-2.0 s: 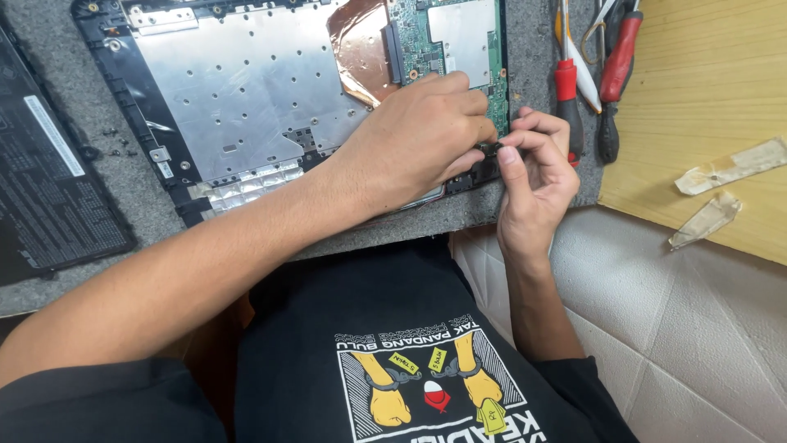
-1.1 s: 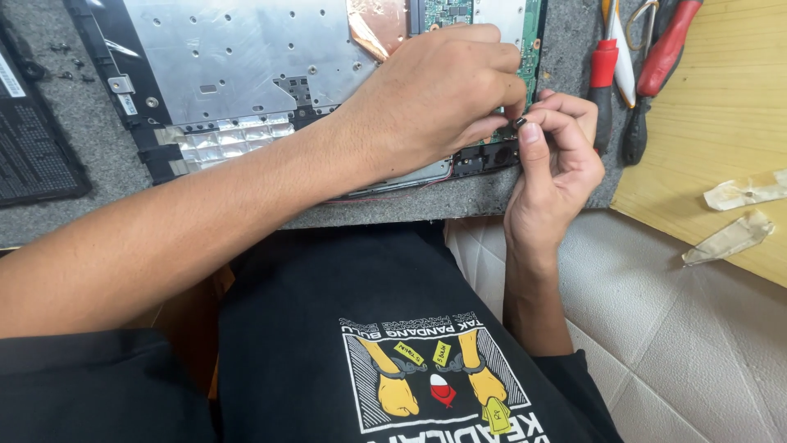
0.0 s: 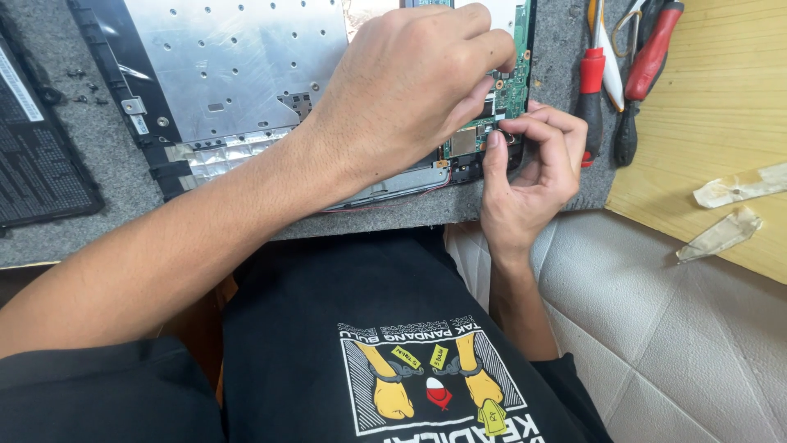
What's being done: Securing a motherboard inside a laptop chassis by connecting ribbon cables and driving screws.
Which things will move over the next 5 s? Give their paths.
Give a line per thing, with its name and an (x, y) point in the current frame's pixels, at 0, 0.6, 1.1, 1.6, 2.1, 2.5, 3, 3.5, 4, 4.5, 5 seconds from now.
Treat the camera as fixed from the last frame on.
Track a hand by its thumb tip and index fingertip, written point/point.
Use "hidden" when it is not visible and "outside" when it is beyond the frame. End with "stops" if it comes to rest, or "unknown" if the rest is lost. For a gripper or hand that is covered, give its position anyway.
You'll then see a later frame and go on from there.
small black cable connector: (500, 132) (526, 122) (525, 127) (527, 128) (528, 131) (528, 133) (496, 141) (493, 138) (500, 133) stops
left hand: (482, 86)/(479, 72) (500, 118)/(493, 120) (517, 122)/(500, 113) (518, 123)/(499, 113) (524, 116)/(501, 116) (526, 124)/(527, 116) (543, 33)/(556, 33) unknown
right hand: (502, 127)/(504, 125) (533, 123)/(532, 120) (539, 122)/(526, 126) (541, 123)/(527, 123) (541, 124)/(526, 123) (533, 135)/(532, 130) (498, 135)/(505, 147) (494, 135)/(501, 134) (500, 131)/(509, 129) (506, 130)/(509, 128) (513, 125)/(514, 127)

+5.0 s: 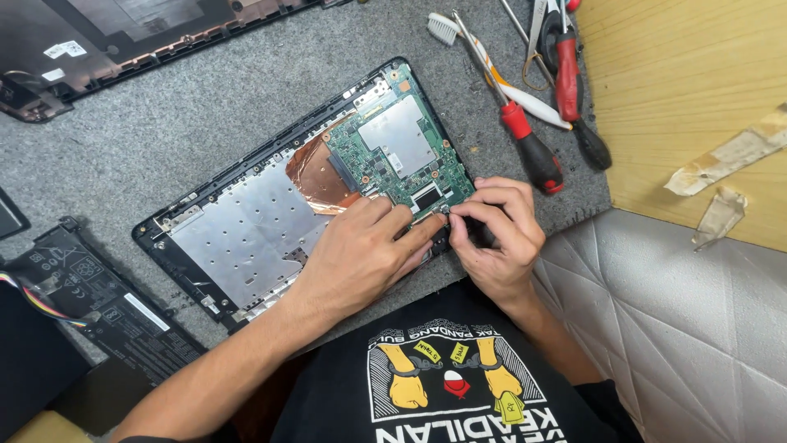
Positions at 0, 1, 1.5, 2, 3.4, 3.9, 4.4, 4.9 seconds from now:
left hand: (426, 245)/(437, 217) (435, 243)/(440, 216) (431, 242)/(440, 212) (428, 242)/(441, 204) (438, 237)/(443, 212) (442, 221)/(441, 211) stops

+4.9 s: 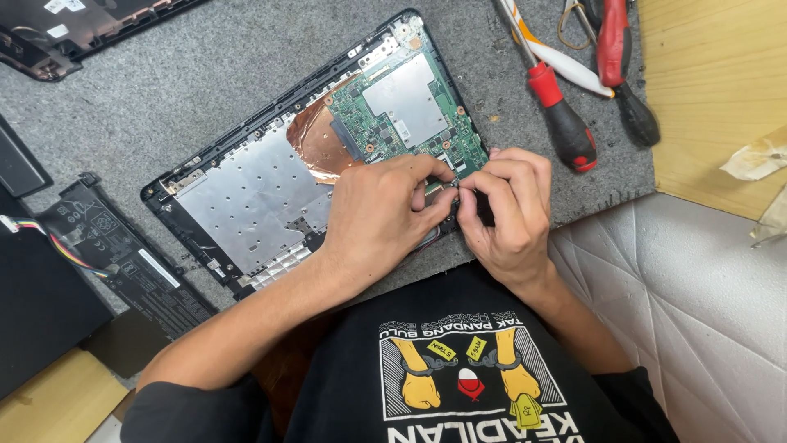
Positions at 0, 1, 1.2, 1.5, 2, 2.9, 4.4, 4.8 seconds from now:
left hand: (449, 193)/(449, 178) (444, 194)/(439, 194) (445, 194)/(439, 194) (445, 195)/(438, 195) (443, 195)/(436, 195) (446, 193)/(444, 187) stops

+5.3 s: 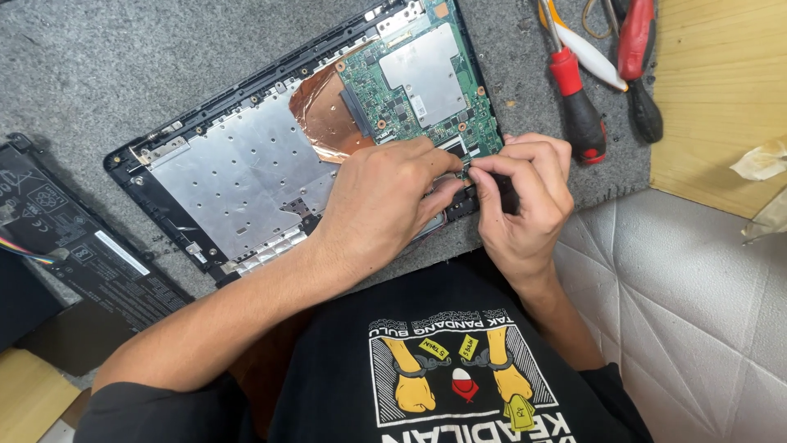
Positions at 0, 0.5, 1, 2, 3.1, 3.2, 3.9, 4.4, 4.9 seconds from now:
right hand: (476, 160)/(478, 161) (475, 156)/(478, 156) (477, 161)/(483, 157) (481, 158)/(492, 161) (474, 181)/(478, 176) (471, 179)/(474, 177) (470, 168)/(483, 173) (475, 167)/(483, 179) (477, 168)/(480, 171)

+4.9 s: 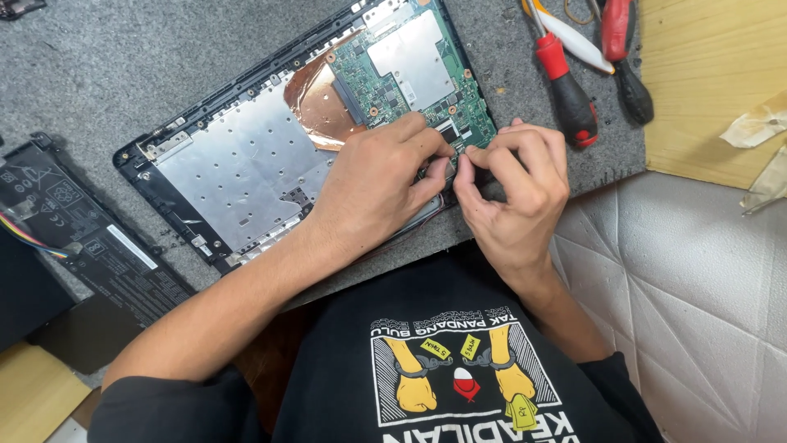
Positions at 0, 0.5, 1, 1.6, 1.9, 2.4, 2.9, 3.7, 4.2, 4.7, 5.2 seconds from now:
small black cable connector: (460, 153) (459, 153) (460, 153) (459, 153) (459, 152) (463, 151) (481, 159) (473, 154) (460, 153) (455, 149) (453, 149)
left hand: (444, 159)/(440, 161) (444, 161)/(438, 165) (445, 161)/(436, 167) (446, 164)/(434, 171) (445, 159)/(444, 159) (448, 170)/(450, 156) (442, 168)/(456, 148) (448, 165)/(448, 154) (446, 166)/(445, 152) (448, 165)/(434, 159) (449, 164)/(426, 165)
right hand: (467, 153)/(470, 156) (462, 149)/(470, 152) (460, 150)/(468, 151) (456, 149)/(466, 151) (456, 149)/(465, 150) (466, 148)/(472, 148) (490, 163)/(495, 156) (480, 147)/(484, 152) (473, 145)/(468, 152) (470, 146)/(460, 143) (469, 144)/(457, 143)

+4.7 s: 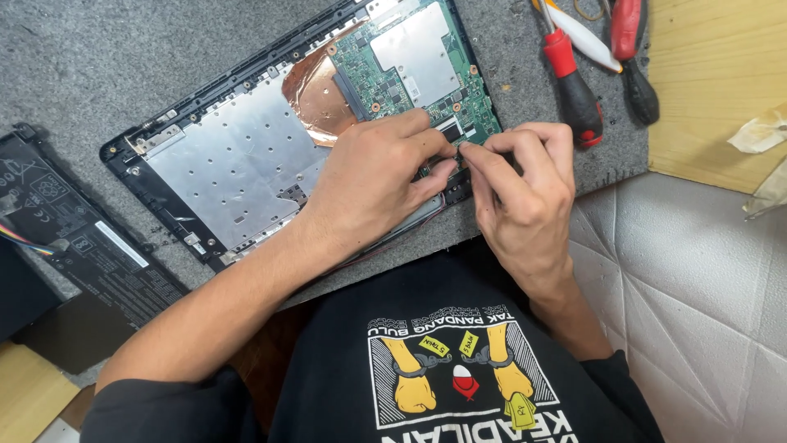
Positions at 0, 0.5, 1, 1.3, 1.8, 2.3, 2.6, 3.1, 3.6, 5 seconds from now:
right hand: (475, 148)/(465, 144) (474, 146)/(461, 144) (468, 150)/(469, 142) (468, 146)/(467, 139) (464, 140)/(462, 143) (459, 137)/(466, 139) (462, 144)/(466, 141) (467, 139)/(465, 146) stops

